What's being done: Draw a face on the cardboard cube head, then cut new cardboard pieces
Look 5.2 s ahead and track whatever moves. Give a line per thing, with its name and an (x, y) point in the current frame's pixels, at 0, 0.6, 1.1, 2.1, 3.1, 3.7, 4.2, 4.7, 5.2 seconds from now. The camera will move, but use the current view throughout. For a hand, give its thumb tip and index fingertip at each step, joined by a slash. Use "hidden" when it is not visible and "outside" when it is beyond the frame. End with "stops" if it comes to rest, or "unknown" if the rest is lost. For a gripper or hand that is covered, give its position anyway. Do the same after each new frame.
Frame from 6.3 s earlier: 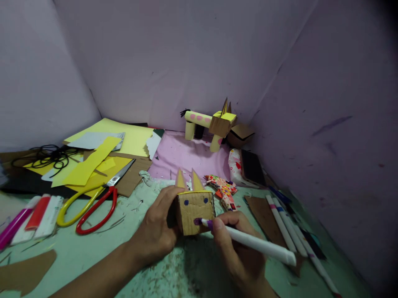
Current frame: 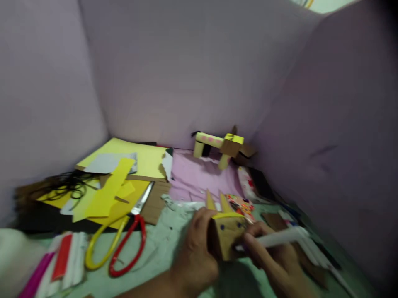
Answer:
cardboard cube head with ears: (228, 235) (232, 234) (233, 235) (233, 235) (228, 229) (226, 225) (225, 227) (225, 235) (234, 238)
white marker with purple tip: hidden (307, 268) (295, 263) (294, 263) (288, 255) (318, 242) (310, 245) (337, 240) (331, 247)
left hand: (230, 251)/(227, 218) (226, 243)/(222, 213) (227, 243)/(224, 215) (224, 243)/(225, 217) (232, 244)/(215, 210) (235, 248)/(216, 208) (236, 248)/(211, 209) (226, 242)/(207, 213) (242, 259)/(223, 218)

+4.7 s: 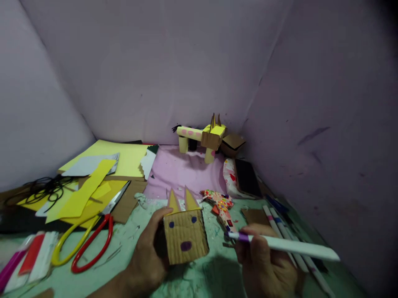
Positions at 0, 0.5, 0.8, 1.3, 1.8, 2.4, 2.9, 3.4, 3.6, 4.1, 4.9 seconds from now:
cardboard cube head with ears: (185, 235) (191, 239) (193, 240) (194, 241) (194, 241) (194, 242) (195, 242) (190, 240) (190, 236) (191, 234) (190, 233)
white marker with purple tip: (285, 246) (277, 254) (267, 255) (255, 256) (254, 256) (252, 255) (254, 257) (247, 254) (252, 257) (259, 245) (253, 248)
left hand: (183, 243)/(171, 213) (195, 260)/(183, 218) (184, 254)/(184, 222) (181, 255)/(183, 221) (179, 254)/(184, 222) (179, 255)/(184, 222) (182, 252)/(184, 222) (183, 243)/(180, 218) (192, 246)/(182, 215) (199, 255)/(188, 214) (195, 254)/(185, 211)
right hand: (259, 235)/(244, 234) (245, 240)/(234, 241) (231, 243)/(224, 245) (222, 242)/(218, 250) (220, 244)/(216, 248) (219, 244)/(215, 247) (218, 244)/(215, 248) (219, 248)/(217, 247) (222, 245)/(218, 242) (232, 232)/(221, 230) (229, 229)/(222, 220)

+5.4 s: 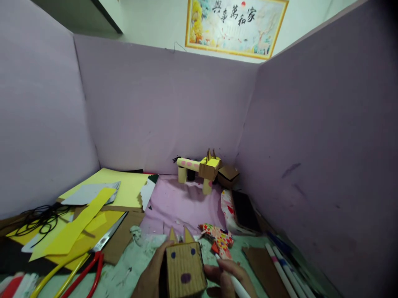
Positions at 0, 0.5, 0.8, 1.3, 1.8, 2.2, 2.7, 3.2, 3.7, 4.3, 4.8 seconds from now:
cardboard cube head with ears: (187, 272) (187, 270) (187, 272) (189, 279) (189, 276) (189, 279) stops
white marker with purple tip: (259, 279) (262, 265) (257, 266) (258, 297) (259, 297) outside (249, 292) (247, 292) stops

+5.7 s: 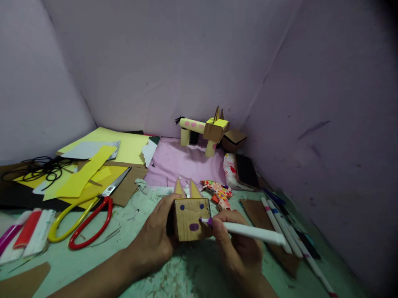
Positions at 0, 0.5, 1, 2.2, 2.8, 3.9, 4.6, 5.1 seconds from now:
white marker with purple tip: (246, 230) (247, 228) (247, 226) (235, 236) (234, 235) (231, 237) (234, 234) (232, 233)
right hand: (215, 221)/(212, 228) (218, 218)/(215, 228) (218, 215)/(213, 226) (204, 225)/(198, 233) (204, 224)/(199, 234) (200, 227)/(196, 238) (204, 223)/(199, 231) (203, 224)/(198, 231)

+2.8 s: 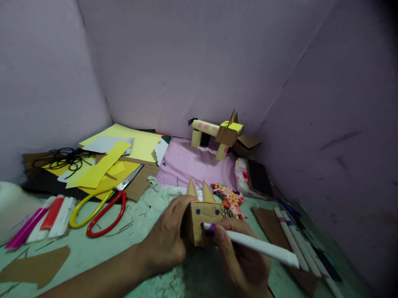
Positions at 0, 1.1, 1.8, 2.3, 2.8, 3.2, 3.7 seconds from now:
cardboard cube head with ears: (205, 222) (206, 222) (206, 223) (205, 222) (204, 222) (198, 215) (193, 215)
white marker with purple tip: (252, 243) (251, 245) (254, 242) (251, 240) (267, 248) (277, 229) (245, 228)
left hand: (187, 234)/(198, 202) (187, 236)/(199, 203) (188, 234)/(199, 202) (187, 235)/(198, 203) (191, 234)/(198, 201) (205, 234)/(197, 196) (204, 231)/(198, 196)
right hand: (219, 227)/(214, 237) (215, 230)/(212, 240) (219, 226)/(214, 234) (219, 227)/(213, 234) (235, 229)/(225, 243) (254, 215)/(248, 224) (234, 218)/(230, 224)

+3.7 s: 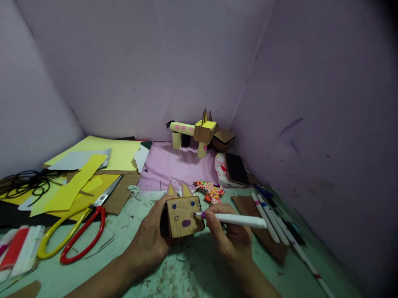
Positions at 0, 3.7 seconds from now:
cardboard cube head with ears: (184, 216) (161, 204)
white marker with purple tip: (232, 219) (187, 223)

